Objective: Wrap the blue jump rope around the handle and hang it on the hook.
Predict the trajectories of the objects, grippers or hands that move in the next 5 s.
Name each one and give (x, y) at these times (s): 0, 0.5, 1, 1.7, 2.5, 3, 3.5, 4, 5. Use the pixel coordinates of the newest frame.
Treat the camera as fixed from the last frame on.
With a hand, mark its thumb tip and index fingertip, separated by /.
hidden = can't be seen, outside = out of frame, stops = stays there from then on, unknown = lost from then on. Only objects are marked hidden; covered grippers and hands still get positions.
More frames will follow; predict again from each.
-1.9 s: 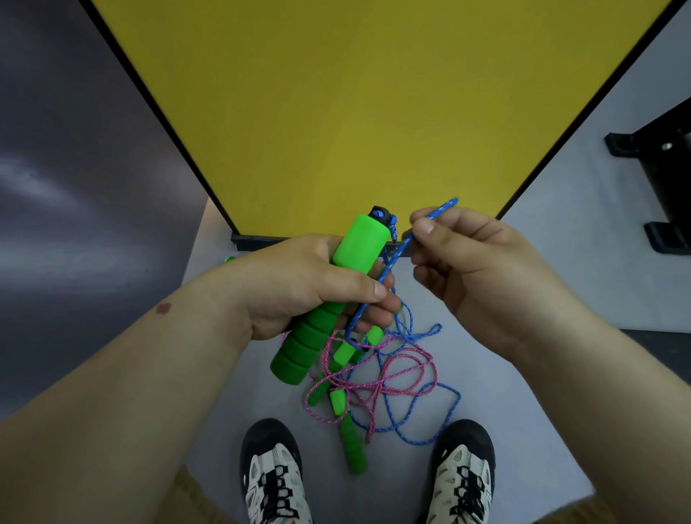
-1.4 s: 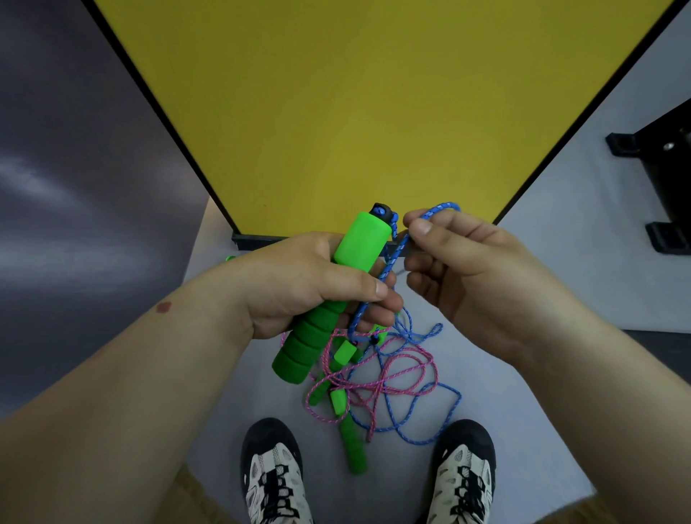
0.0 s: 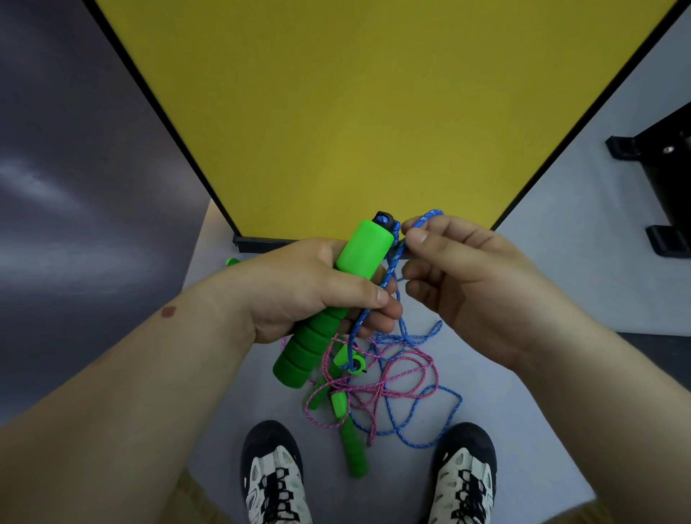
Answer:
blue jump rope with green handles: (344, 292) (344, 292) (346, 296) (344, 297) (343, 295) (344, 298) (344, 298) (340, 306) (347, 276)
left hand: (384, 301)/(390, 292) (385, 303)/(390, 293) (385, 308)/(390, 299) (383, 308)/(390, 297) (382, 306)/(389, 294) (383, 310)/(389, 297) (382, 310)/(387, 295) (367, 316)/(376, 290) (336, 298)/(347, 245)
right hand: (413, 237)/(409, 238) (434, 215)/(433, 215) (455, 199)/(458, 206) (445, 205)/(442, 208) (416, 232)/(413, 230) (427, 221)/(427, 220) (415, 235)/(415, 232) (436, 200)/(437, 205) (441, 218)/(464, 225)

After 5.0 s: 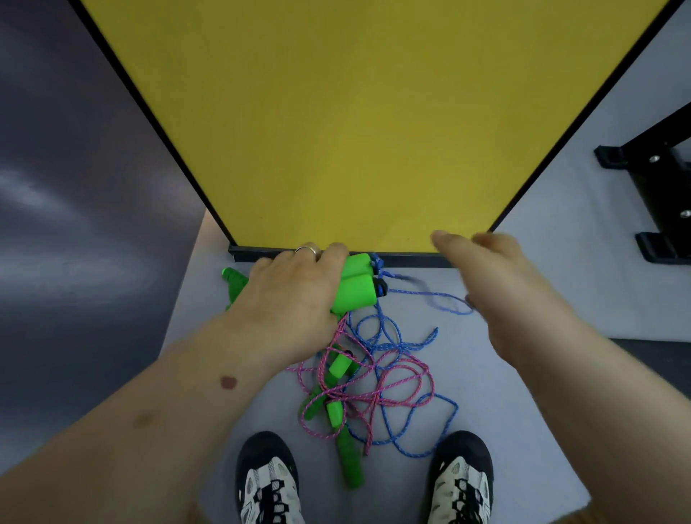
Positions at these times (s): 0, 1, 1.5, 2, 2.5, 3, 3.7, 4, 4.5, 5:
blue jump rope with green handles: (340, 286) (352, 286) (361, 272) (340, 265) (357, 286) (365, 262) (338, 261) (355, 272) (367, 268) (342, 249)
left hand: (329, 308)/(340, 256) (349, 294)/(369, 258) (327, 288)/(332, 260) (313, 279)/(312, 261) (323, 293)/(334, 274) (331, 281)/(334, 257) (310, 275)/(315, 254) (316, 280)/(328, 262) (326, 281)/(332, 261) (310, 268)/(312, 245)
right hand: (431, 229)/(454, 235) (388, 248)/(384, 258) (392, 258)/(380, 234) (369, 302)/(383, 318) (388, 273)/(400, 266) (396, 245)/(403, 269) (385, 293)/(382, 298) (401, 229)/(387, 220) (389, 222)/(396, 232) (378, 289)/(373, 327)

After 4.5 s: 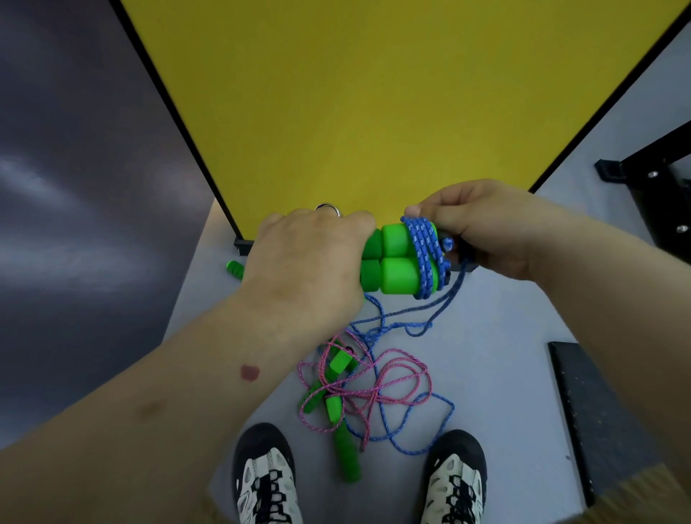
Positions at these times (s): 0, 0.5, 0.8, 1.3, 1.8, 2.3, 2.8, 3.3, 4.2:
blue jump rope with green handles: (380, 259) (358, 239) (361, 248) (378, 260) (388, 249) (362, 241) (364, 256) (383, 261) (367, 249)
left hand: (341, 270)/(349, 250) (324, 257)/(329, 234) (322, 258)/(333, 238) (336, 261)/(352, 242) (345, 259)/(349, 241) (321, 253)/(330, 235) (324, 258)/(338, 244) (347, 263)/(357, 242) (339, 262)/(343, 236)
right hand: (403, 216)/(409, 226) (391, 280)/(384, 315) (388, 298)/(405, 325) (392, 212)/(423, 231) (416, 245)/(418, 251) (385, 283)/(374, 323) (392, 228)/(395, 260) (379, 195)/(407, 213) (354, 300)/(400, 319)

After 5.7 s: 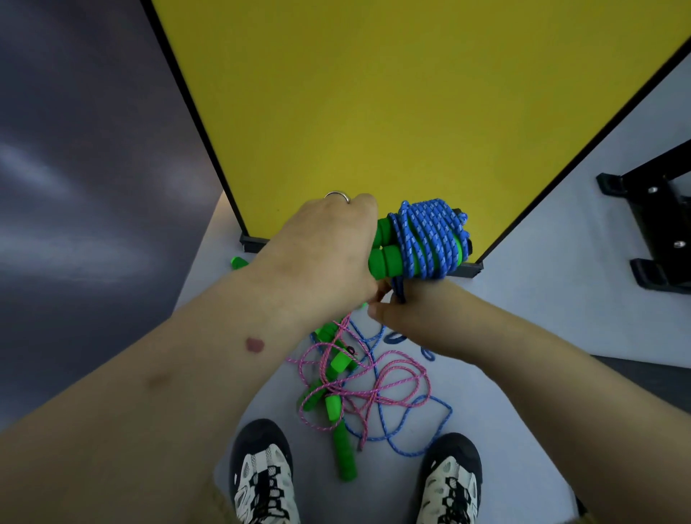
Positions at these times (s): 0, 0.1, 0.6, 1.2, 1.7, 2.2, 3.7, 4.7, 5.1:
blue jump rope with green handles: (391, 245) (391, 240) (377, 243) (396, 278) (402, 261) (387, 223) (321, 194) (325, 200) (328, 196)
left hand: (368, 273)/(362, 232) (372, 269)/(365, 236) (357, 261)/(360, 226) (356, 286)/(367, 237) (369, 285)/(390, 203) (409, 254)/(368, 200) (360, 160)/(358, 204) (372, 204)/(370, 203) (367, 204)/(375, 201)
right hand: (375, 301)/(383, 306) (372, 318)/(371, 312) (377, 306)/(397, 302) (398, 199)/(413, 211) (403, 253)/(412, 263) (391, 260)/(393, 282) (365, 261)/(369, 227) (387, 229)/(354, 203) (372, 248)/(369, 202)

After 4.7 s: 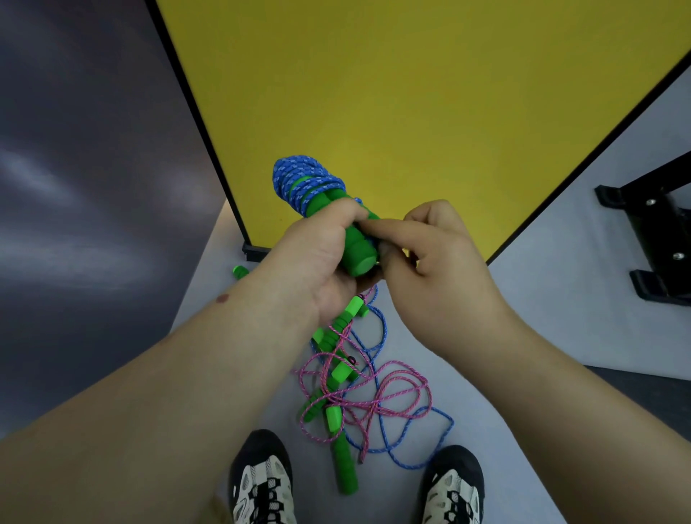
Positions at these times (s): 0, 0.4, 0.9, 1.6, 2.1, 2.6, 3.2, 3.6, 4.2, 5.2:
blue jump rope with green handles: (329, 213) (332, 210) (348, 208) (359, 220) (396, 236) (381, 238) (377, 248) (387, 237) (407, 244) hidden
left hand: (375, 217)/(374, 215) (370, 217)/(378, 214) (386, 217)/(399, 210) (391, 226)/(400, 214) (410, 294)/(416, 268) (408, 243)/(400, 202) (394, 264)/(389, 222) (397, 265)/(386, 218) (399, 155)/(412, 144) unknown
right hand: (391, 242)/(358, 216) (376, 260)/(373, 215) (388, 255)/(383, 218) (382, 265)/(387, 226) (401, 193)/(412, 158) (405, 214)/(415, 161) (416, 225)/(406, 208) (435, 182)/(421, 150) (437, 144)/(425, 146) unknown

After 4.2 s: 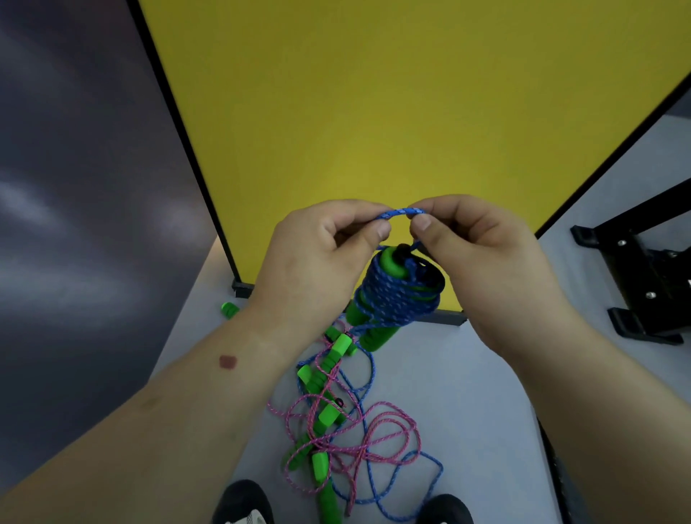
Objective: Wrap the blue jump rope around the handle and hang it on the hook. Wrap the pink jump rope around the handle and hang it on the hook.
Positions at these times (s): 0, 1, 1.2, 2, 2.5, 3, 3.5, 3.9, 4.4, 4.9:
pink jump rope with green handles: (340, 416) (340, 416) (340, 416) (340, 416) (340, 416) (340, 416) (340, 416) (340, 416) (340, 416) (338, 352)

